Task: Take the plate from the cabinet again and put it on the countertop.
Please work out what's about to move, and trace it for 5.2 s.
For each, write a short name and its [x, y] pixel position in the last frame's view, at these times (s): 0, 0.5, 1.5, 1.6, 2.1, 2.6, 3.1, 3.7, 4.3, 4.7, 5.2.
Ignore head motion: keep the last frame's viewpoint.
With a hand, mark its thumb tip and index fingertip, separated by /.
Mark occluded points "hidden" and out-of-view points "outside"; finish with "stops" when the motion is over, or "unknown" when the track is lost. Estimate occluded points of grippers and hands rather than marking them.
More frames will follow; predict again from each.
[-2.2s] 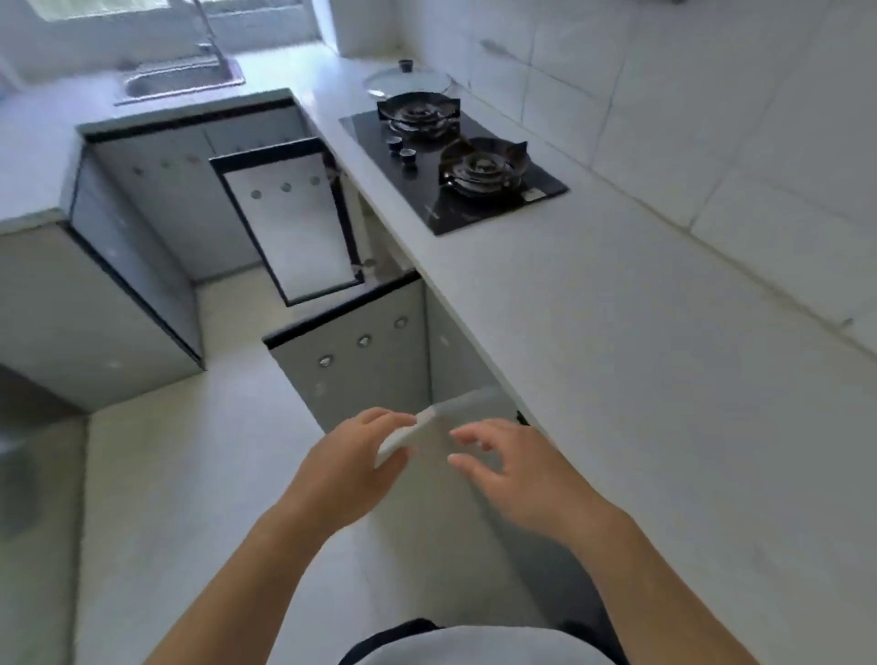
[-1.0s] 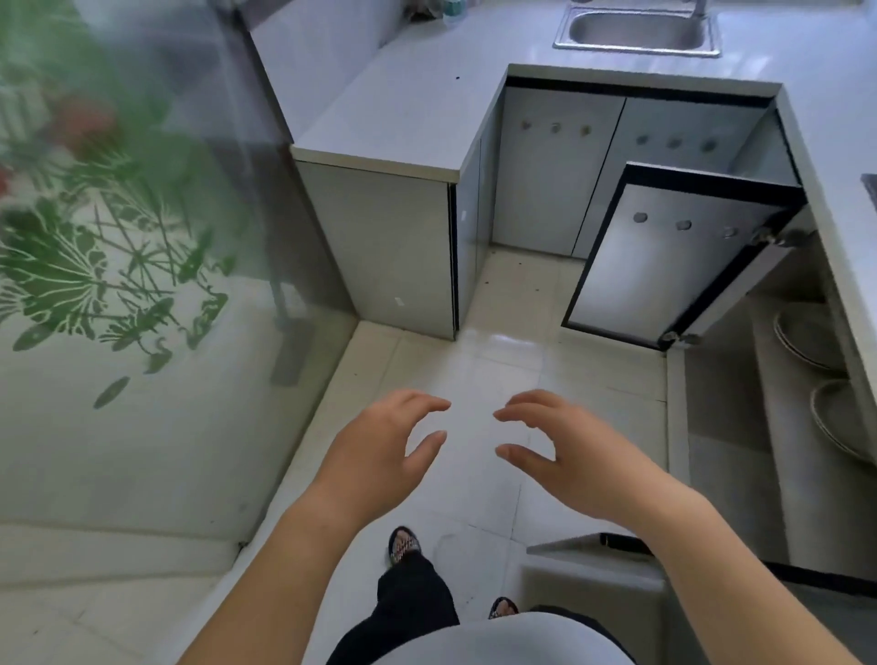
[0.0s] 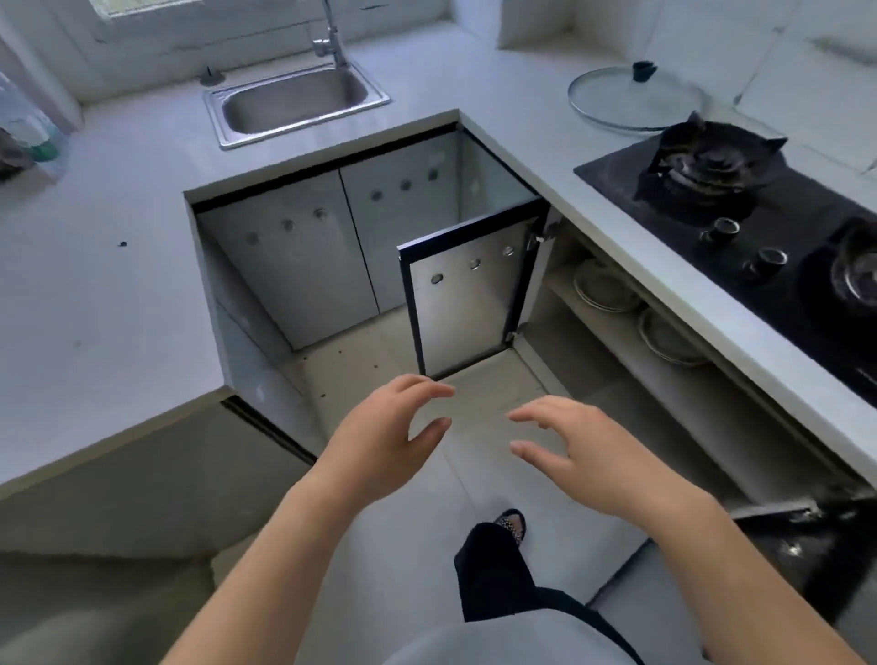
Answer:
stack of white plates with red and orange pattern: [671, 339] [671, 339] [671, 339] [671, 339] [671, 339] [671, 339] [672, 335] [673, 334] [668, 343] [658, 359] [658, 363]
left hand: [447, 417]/[458, 388] [579, 263]/[593, 251] [619, 259]/[637, 257] [614, 278]/[632, 276] [613, 340]/[628, 337] [615, 349]/[626, 340] [616, 350]/[627, 343] [617, 349]/[629, 341] [611, 346]/[620, 339] [625, 338]/[631, 326] [634, 344]/[645, 332]
right hand: [507, 442]/[500, 411] [630, 282]/[624, 273] [637, 263]/[641, 261] [630, 282]/[634, 279] [618, 348]/[625, 346] [643, 352]/[651, 349] [651, 349]/[656, 347] [654, 351]/[657, 347] [648, 367]/[650, 362] [637, 380]/[638, 378] [650, 381]/[675, 373]

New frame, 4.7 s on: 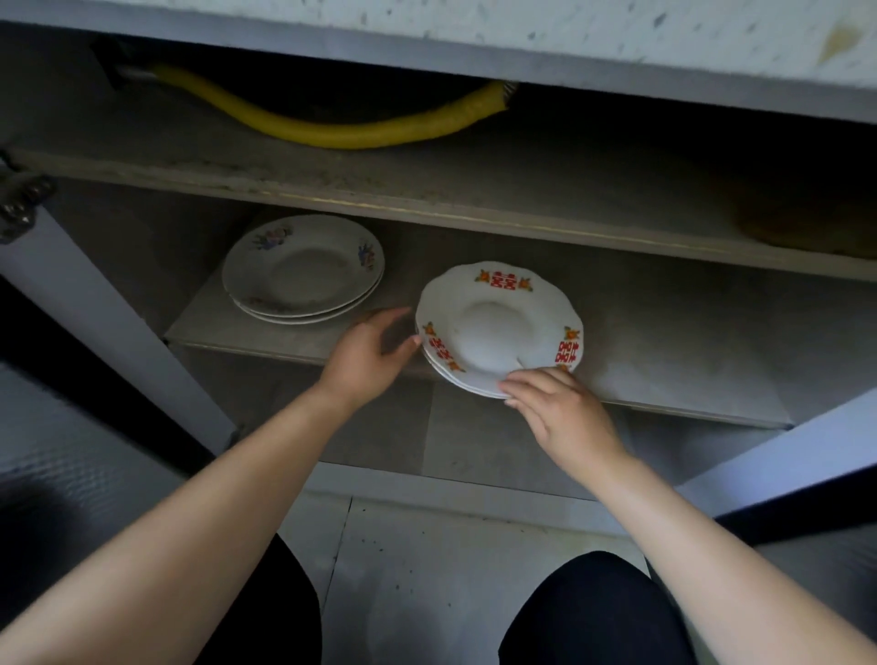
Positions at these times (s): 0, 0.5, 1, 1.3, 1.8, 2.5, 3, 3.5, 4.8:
stack of white plates with red and orange pattern: [499, 329] [505, 335] [506, 336] [504, 349] [498, 369] [367, 416] hidden hidden hidden
left hand: [421, 336]/[409, 308] [441, 335]/[437, 300] [440, 336]/[440, 302] [436, 349]/[431, 313] [429, 374]/[428, 326] [300, 440]/[291, 380] outside unknown
right hand: [511, 398]/[503, 389] [538, 381]/[554, 333] [566, 352]/[568, 327] [567, 365]/[572, 336] [562, 382]/[574, 345] [459, 417]/[474, 367] [321, 394]/[338, 291] unknown

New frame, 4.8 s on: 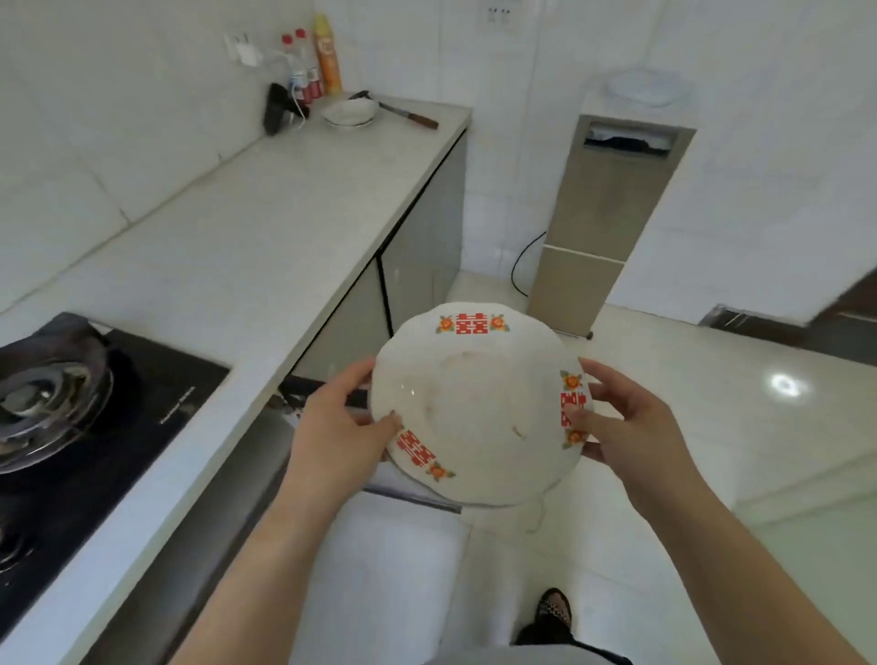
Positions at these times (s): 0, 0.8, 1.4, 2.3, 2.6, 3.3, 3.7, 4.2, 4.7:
stack of white plates with red and orange pattern: [480, 403] [693, 250] [597, 129] [471, 71] [428, 55] [373, 45] [362, 59] [356, 85] [356, 95]
left hand: [400, 414]/[395, 353] [630, 256]/[622, 221] [555, 142]/[553, 113] [448, 83]/[437, 61] [409, 66]/[399, 40] [360, 53]/[344, 37] [351, 68]/[335, 58] [346, 94]/[333, 86] [346, 106]/[333, 102]
right hand: [564, 408]/[571, 358] [749, 263]/[757, 233] [636, 137]/[637, 117] [494, 74]/[490, 52] [449, 59]/[445, 36] [391, 42]/[383, 27] [378, 57]/[370, 43] [371, 81]/[362, 78] [369, 90]/[361, 87]

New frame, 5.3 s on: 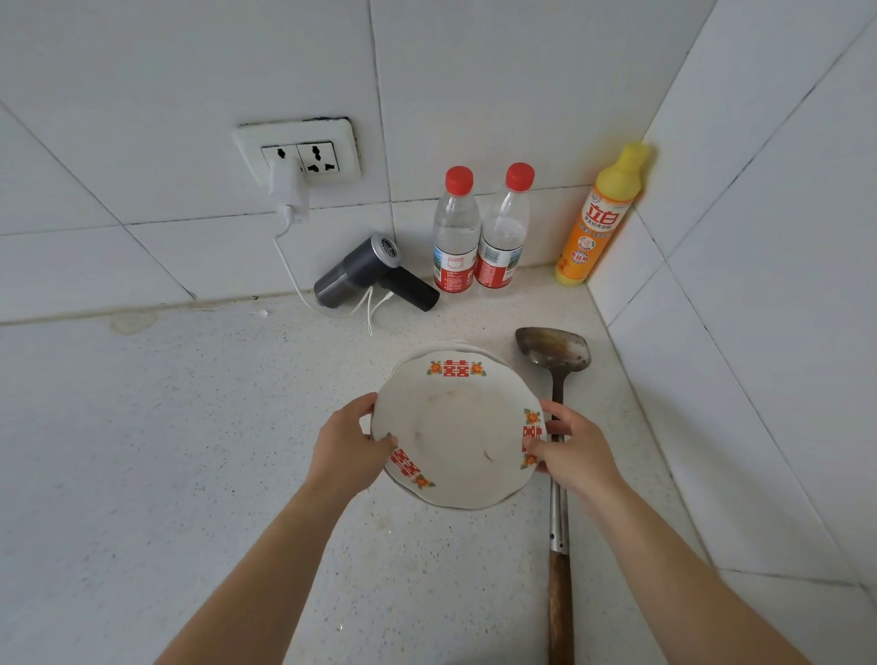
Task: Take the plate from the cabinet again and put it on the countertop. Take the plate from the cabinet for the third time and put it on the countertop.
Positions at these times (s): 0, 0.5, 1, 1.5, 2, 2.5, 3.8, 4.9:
stack of white plates with red and orange pattern: [458, 428] [457, 420] [456, 418] [456, 417] [456, 408] [456, 411] [456, 411] hidden
left hand: [391, 439]/[390, 396] [392, 432]/[385, 394] [396, 446]/[383, 399] [442, 496]/[444, 460] [442, 491]/[447, 466] [440, 491]/[436, 447] outside unknown
right hand: [517, 436]/[530, 396] [518, 430]/[528, 392] [502, 441]/[514, 399] [478, 495]/[473, 457] [480, 487]/[475, 457] [484, 492]/[483, 440] unknown

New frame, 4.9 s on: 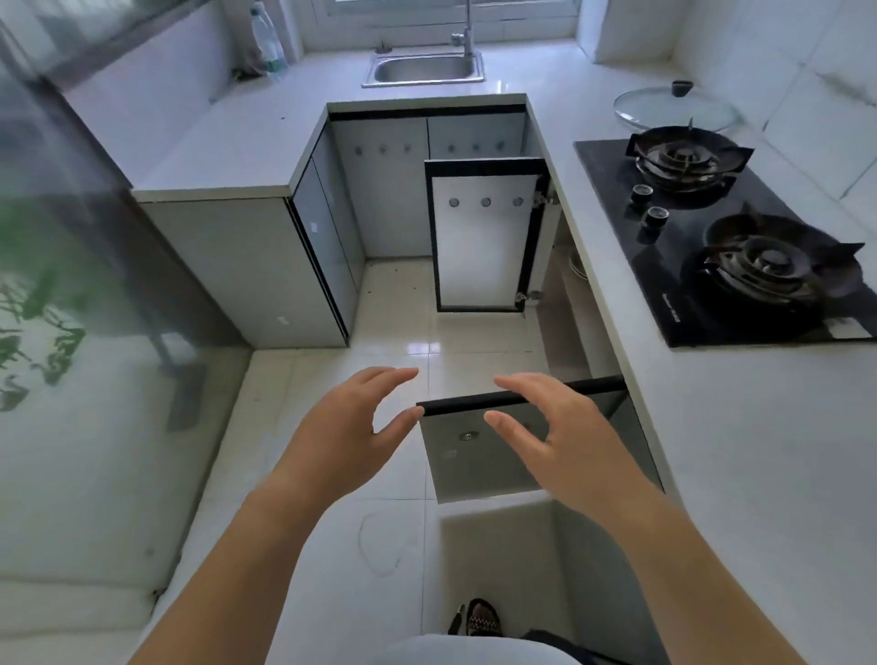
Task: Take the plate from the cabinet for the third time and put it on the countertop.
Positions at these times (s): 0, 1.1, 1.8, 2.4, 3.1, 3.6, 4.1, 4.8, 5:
left hand: [421, 408]/[421, 366] [244, 208]/[252, 198] [368, 98]/[376, 92] [465, 88]/[480, 88] [510, 133]/[528, 133] [531, 206]/[545, 206] [551, 261]/[562, 261] [556, 261]/[565, 262] [559, 260]/[568, 257]
right hand: [485, 412]/[488, 371] [282, 199]/[294, 193] [411, 101]/[422, 100] [474, 91]/[489, 95] [512, 136]/[527, 143] [526, 212]/[538, 218] [546, 270]/[556, 271] [559, 281]/[568, 281] [566, 281]/[576, 282]

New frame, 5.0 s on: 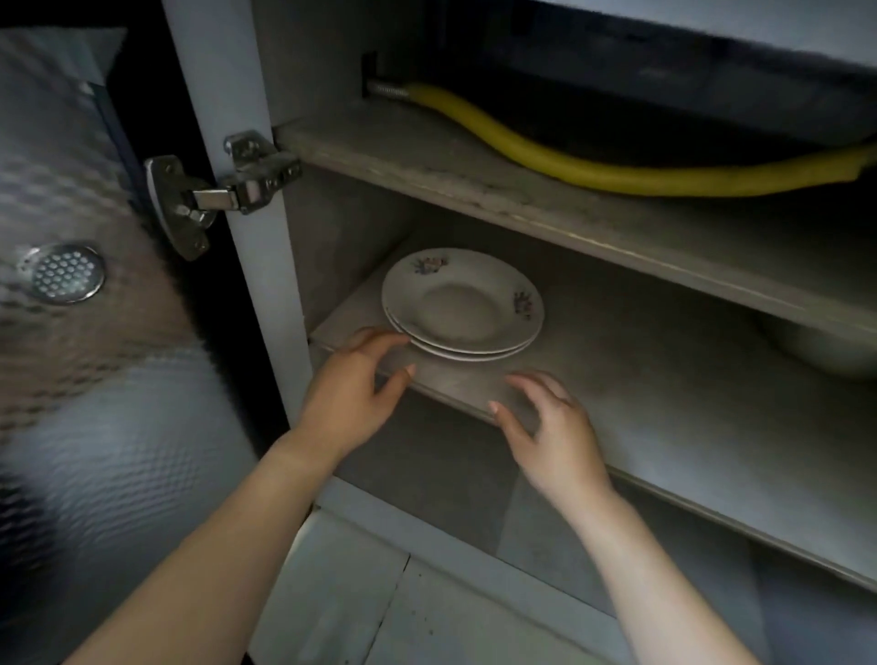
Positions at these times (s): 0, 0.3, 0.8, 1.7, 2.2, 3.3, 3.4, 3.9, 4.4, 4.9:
stack of white plates with pink and blue flowers: [462, 303] [462, 303] [466, 309] [463, 312] [449, 346] [453, 367] [454, 371] [441, 413] [397, 479] [297, 427]
left hand: [412, 367]/[408, 339] [419, 342]/[399, 304] [419, 316]/[406, 286] [419, 334]/[410, 304] [403, 362]/[371, 316] [392, 372]/[385, 318] [393, 375]/[384, 321] [369, 425]/[369, 359] [320, 502]/[313, 421] [135, 560]/[151, 382]
right hand: [494, 403]/[504, 381] [490, 383]/[509, 347] [491, 358]/[509, 339] [508, 347]/[516, 325] [506, 372]/[518, 345] [521, 389]/[523, 355] [518, 392]/[524, 359] [517, 427]/[527, 380] [493, 499]/[512, 436] [514, 501]/[510, 384]

